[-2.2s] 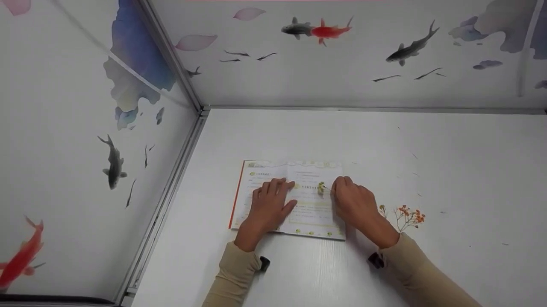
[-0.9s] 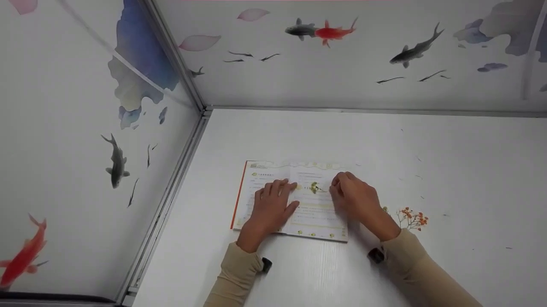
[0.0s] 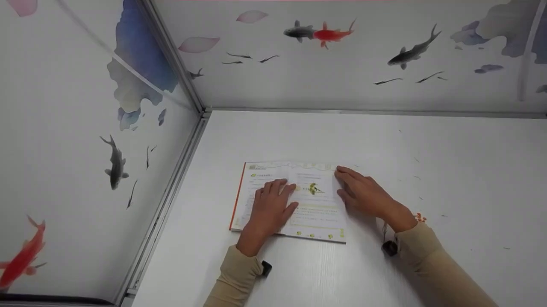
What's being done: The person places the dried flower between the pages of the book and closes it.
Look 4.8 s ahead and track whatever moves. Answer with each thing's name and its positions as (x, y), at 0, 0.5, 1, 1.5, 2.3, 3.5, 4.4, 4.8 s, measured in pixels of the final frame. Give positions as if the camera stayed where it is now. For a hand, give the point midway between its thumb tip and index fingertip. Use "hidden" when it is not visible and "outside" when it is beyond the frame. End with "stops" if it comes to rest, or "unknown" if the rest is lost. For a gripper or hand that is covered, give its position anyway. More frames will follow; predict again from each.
left hand: (300, 194) (337, 221) (347, 224) (345, 219) (336, 215) (303, 197) (264, 201) (270, 203)

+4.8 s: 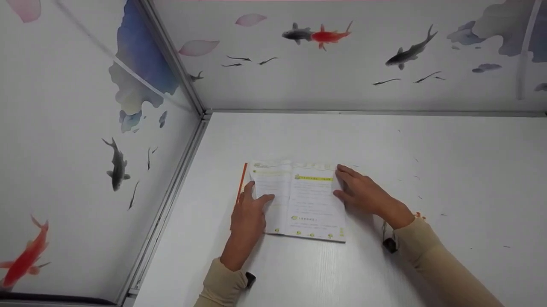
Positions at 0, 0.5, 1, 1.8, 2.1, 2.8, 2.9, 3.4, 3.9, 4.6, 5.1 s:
thin dried stem with yellow bud: (384, 226) (384, 226) (384, 226) (384, 226) (384, 226) (384, 226) (383, 221) (375, 214) (376, 209) (372, 200) (367, 202)
left hand: (270, 203) (281, 199) (294, 192) stops
right hand: (340, 182) (340, 182) (340, 182) (345, 185) (361, 186) (388, 218) (387, 219) (375, 212) (374, 209) (383, 213) (393, 211)

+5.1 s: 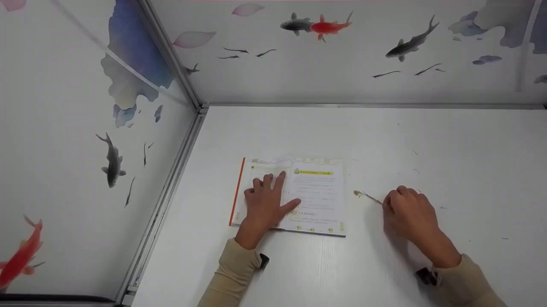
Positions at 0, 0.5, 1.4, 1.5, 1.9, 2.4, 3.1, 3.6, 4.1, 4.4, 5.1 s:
thin dried stem with yellow bud: (368, 196) (367, 193) (338, 181) (334, 180) (320, 180) (312, 182) stops
left hand: (295, 187) (295, 186) (295, 186) (295, 186) (295, 186) (295, 186) (295, 187) (297, 188) (330, 211) (340, 221) (340, 214)
right hand: (393, 205) (393, 204) (355, 195) (350, 195) (338, 194) (335, 192) (340, 174) stops

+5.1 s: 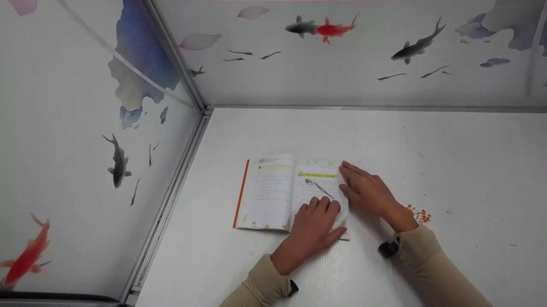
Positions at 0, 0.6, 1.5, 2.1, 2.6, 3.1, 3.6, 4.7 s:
left hand: (344, 217) (339, 216) (312, 211) (273, 200) (262, 198) (265, 198) (293, 193) (306, 194)
right hand: (345, 177) (352, 174) (344, 177) (344, 177) (343, 177) (344, 177) (343, 177) (356, 188)

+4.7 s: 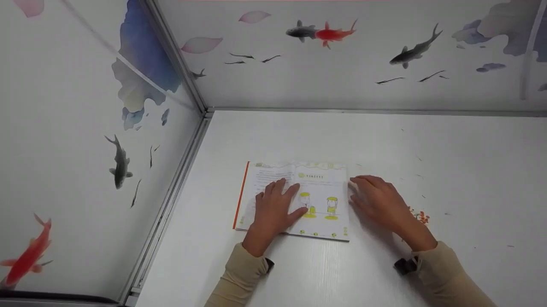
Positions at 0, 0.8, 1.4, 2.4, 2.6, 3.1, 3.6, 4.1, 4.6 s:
orange dried flower sprig: (419, 217) (406, 217) (392, 206) (389, 198) (384, 192) (359, 183) (335, 181) (324, 181) (322, 182)
right hand: (356, 189) (405, 232) (401, 223) (412, 218) (404, 212) (377, 202) (351, 200) (336, 200) (330, 199)

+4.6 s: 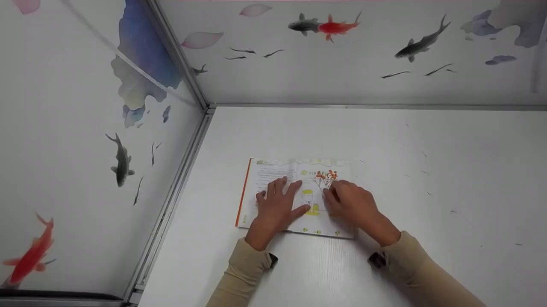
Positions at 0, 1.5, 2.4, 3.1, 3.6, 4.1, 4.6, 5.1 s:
orange-covered book: (295, 197) (295, 197) (299, 195) (309, 191) (320, 193) (321, 195) stops
left hand: (308, 194) (300, 192) (279, 190) (293, 182) (332, 206) (355, 228) stops
right hand: (333, 197) (349, 177) (349, 177) (349, 177) (349, 179) stops

